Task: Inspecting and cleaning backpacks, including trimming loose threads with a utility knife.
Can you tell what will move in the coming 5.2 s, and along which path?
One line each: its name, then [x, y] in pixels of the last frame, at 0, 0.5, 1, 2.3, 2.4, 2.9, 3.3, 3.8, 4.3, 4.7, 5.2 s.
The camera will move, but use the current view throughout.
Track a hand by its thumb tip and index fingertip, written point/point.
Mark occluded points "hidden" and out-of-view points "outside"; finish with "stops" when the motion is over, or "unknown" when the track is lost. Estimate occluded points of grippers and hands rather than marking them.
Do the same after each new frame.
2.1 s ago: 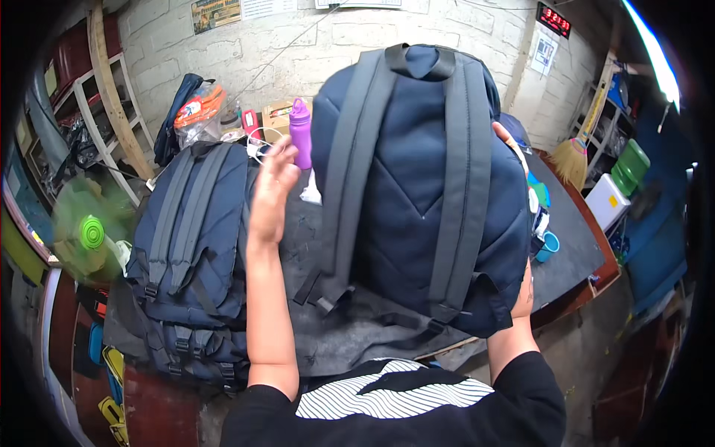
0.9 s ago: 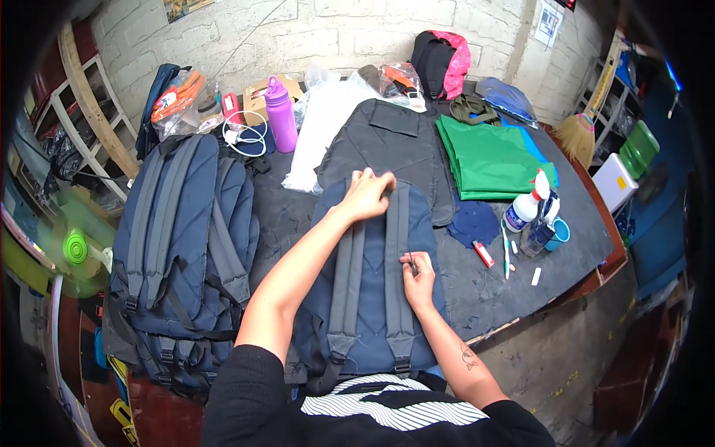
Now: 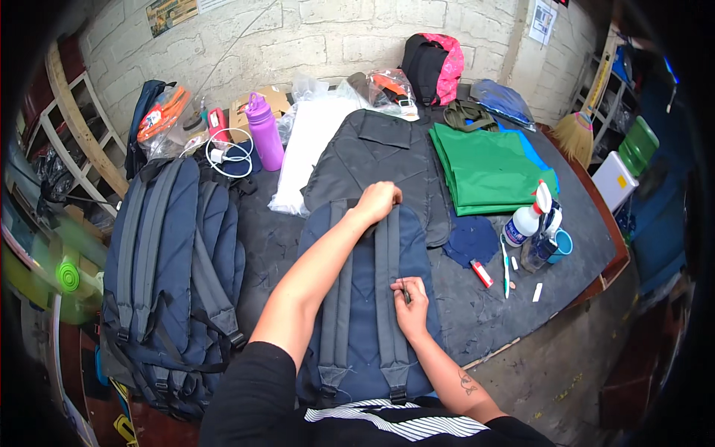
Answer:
green thread snips: [404, 292] [410, 218] [402, 214] [449, 265] stops
white and teal toothbrush: [506, 270] [506, 270] [506, 270] [401, 246] [401, 244] [398, 246] [426, 276] [416, 251] [580, 246] [576, 251] [570, 255]
left hand: [392, 202]/[396, 202] [390, 204]/[391, 201] [387, 203]/[388, 202] [395, 280]/[371, 229] [396, 279]/[371, 229] [394, 278]/[369, 228] [394, 281]/[391, 250] [394, 279]/[395, 250] unknown
right hand: [400, 291]/[397, 286] [409, 224]/[417, 215] [405, 215]/[409, 212] [414, 269]/[410, 252] [410, 267]/[407, 249] [408, 255]/[403, 239] [434, 288]/[431, 276] [406, 270]/[417, 260] [589, 242]/[590, 239] [581, 242]/[581, 241] [572, 271]/[574, 261]

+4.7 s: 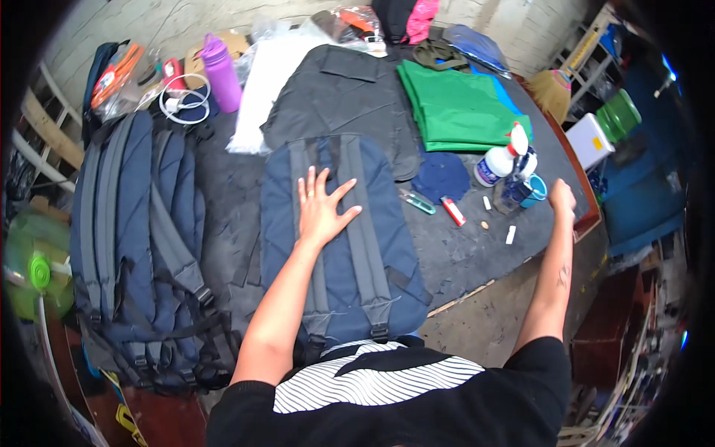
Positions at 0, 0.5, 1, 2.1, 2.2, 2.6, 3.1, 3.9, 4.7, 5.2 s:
navy backpack with grey straps: [338, 235] [338, 235] [338, 235] [338, 235] [338, 235] [338, 235] [338, 235] [338, 235] [338, 235] [348, 251]
white and teal toothbrush: [550, 197] [544, 202] hidden [359, 258] [361, 258] [349, 254] [373, 318] [290, 196] [298, 269] [413, 202]
left hand: [359, 209]/[352, 180] [351, 201]/[348, 174] [347, 198]/[346, 171] [307, 195]/[296, 171] unknown
right hand: [555, 190]/[555, 189] [545, 217]/[547, 208] [545, 216]/[547, 210] [384, 274]/[376, 264] [382, 275]/[374, 264] [380, 268]/[369, 257] [407, 326]/[393, 318] [307, 198]/[303, 195] [329, 277]/[319, 268] [421, 228]/[421, 211]

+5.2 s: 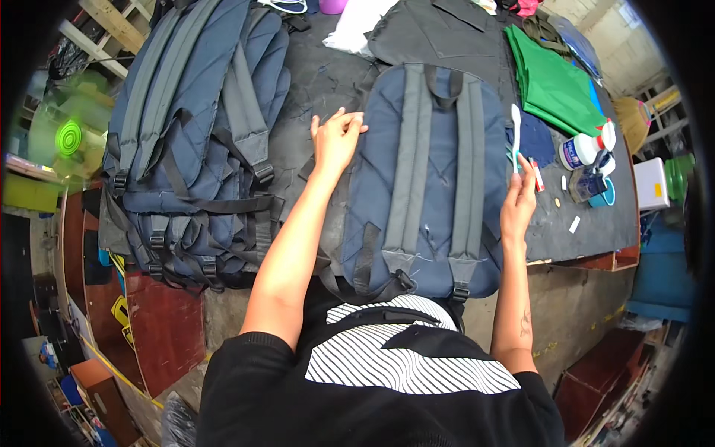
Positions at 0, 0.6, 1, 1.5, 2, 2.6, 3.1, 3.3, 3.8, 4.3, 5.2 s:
navy backpack with grey straps: [428, 177] [391, 155] [391, 155] [391, 155] [391, 155] [396, 140] stops
green thread snips: [508, 150] [508, 150] [508, 150] [508, 150] [508, 150] [508, 150] [508, 150] [508, 150] [508, 150] [508, 146] [465, 204]
white and teal toothbrush: [516, 143] [451, 118] [450, 92] [446, 151] [471, 158] [524, 189] stops
red lighter: [537, 175] [537, 175] [537, 175] [537, 175] [537, 175] [537, 175] [533, 171] [534, 174] [536, 184] [538, 194] [538, 194]
left hand: [358, 117]/[361, 115] [433, 166]/[432, 127] [431, 165]/[432, 126] [436, 166]/[433, 129] [436, 162]/[437, 124] [422, 116]/[426, 91] [430, 180]/[441, 175] [427, 177]/[440, 173] [440, 199]/[440, 196] [432, 191]/[432, 192] [433, 186]/[433, 186]
right hand: [509, 176]/[512, 160] [451, 138]/[453, 124] [438, 121]/[450, 110] [464, 180]/[462, 170] [472, 188]/[472, 178] [518, 210]/[524, 196] [528, 180]/[534, 166] [516, 171]/[523, 169] [525, 172]/[531, 160] [498, 155]/[513, 152] [457, 207]/[464, 201]

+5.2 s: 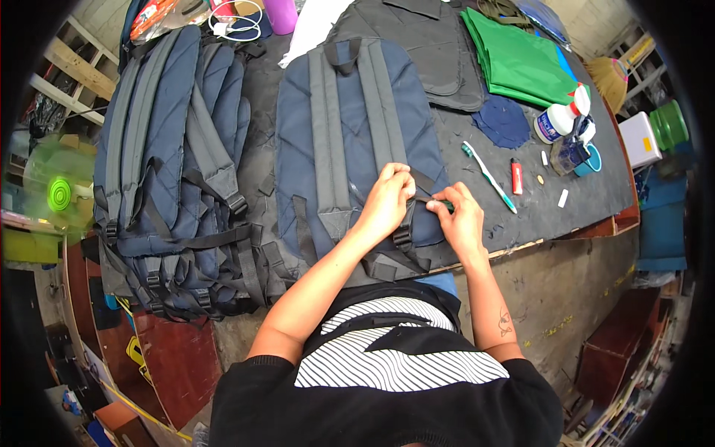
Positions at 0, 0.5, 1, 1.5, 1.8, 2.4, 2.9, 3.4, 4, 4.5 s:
navy backpack with grey straps: [360, 145] [360, 145] [360, 145] [360, 145] [359, 138] [363, 73] stops
green thread snips: [436, 202] [393, 193] [372, 207] [375, 200] [430, 151] [445, 68] [383, 116] [376, 125] [378, 137] [376, 136]
left hand: [406, 187]/[405, 188] [358, 210]/[356, 203] [346, 202]/[346, 201] [331, 196]/[333, 196] [334, 194]/[333, 191] [332, 119]/[332, 123] [345, 123]/[345, 123] [357, 138]/[357, 134] [351, 134]/[350, 130] [347, 133]/[347, 131]
right hand: [434, 205]/[440, 198] [386, 197]/[388, 186] [372, 217]/[377, 200] [374, 203]/[380, 192] [419, 162]/[444, 141] [447, 78]/[458, 70] [369, 132]/[369, 126] [370, 136]/[375, 138] [380, 144]/[388, 130] [375, 144]/[383, 134]

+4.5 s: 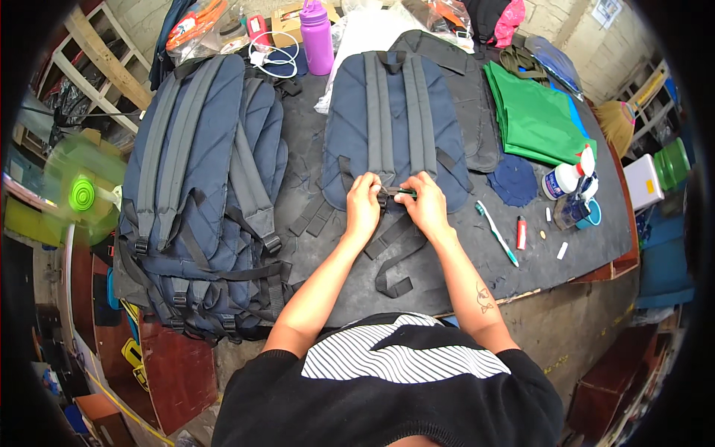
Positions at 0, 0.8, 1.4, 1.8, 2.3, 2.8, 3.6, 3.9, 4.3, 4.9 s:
green thread snips: [400, 191] [414, 184] [395, 196] [394, 197] [397, 197] [390, 197] [488, 186] [449, 187] [402, 190] [454, 178]
left hand: [374, 185]/[374, 183] [391, 183]/[387, 185] [371, 192]/[370, 191] [367, 198]/[367, 186] [374, 195]/[373, 196] [365, 197]/[366, 190] [480, 252]/[490, 244] [490, 247]/[501, 217] [361, 180]/[353, 164] [411, 185]/[409, 145]
right hand: [399, 198]/[406, 190] [407, 188]/[417, 181] [398, 201]/[402, 193] [398, 201]/[402, 192] [398, 201]/[402, 193] [394, 202]/[398, 194] [476, 177]/[483, 174] [441, 193]/[453, 183] [398, 193]/[396, 187] [440, 180]/[452, 167]

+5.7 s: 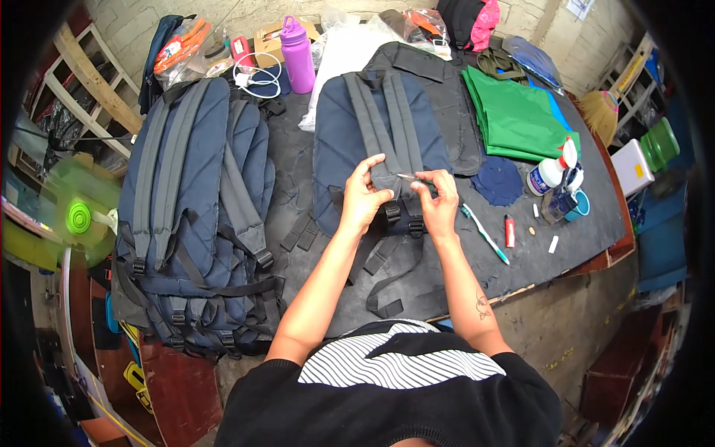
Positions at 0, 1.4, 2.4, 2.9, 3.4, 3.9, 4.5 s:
green thread snips: [417, 179] [411, 188] [411, 191] [426, 194] [423, 199] [425, 193] [418, 214]
left hand: [392, 194]/[383, 157] [392, 193]/[383, 158] [387, 148]/[364, 146] [380, 189]/[378, 157] [393, 199]/[386, 162] [399, 202]/[401, 191] [395, 202]/[394, 206]
right hand: [415, 185]/[421, 175] [406, 190]/[413, 184] [400, 201]/[402, 194] [410, 193]/[419, 182] [408, 204]/[417, 185] [410, 206]/[415, 190] [419, 215]/[426, 209]

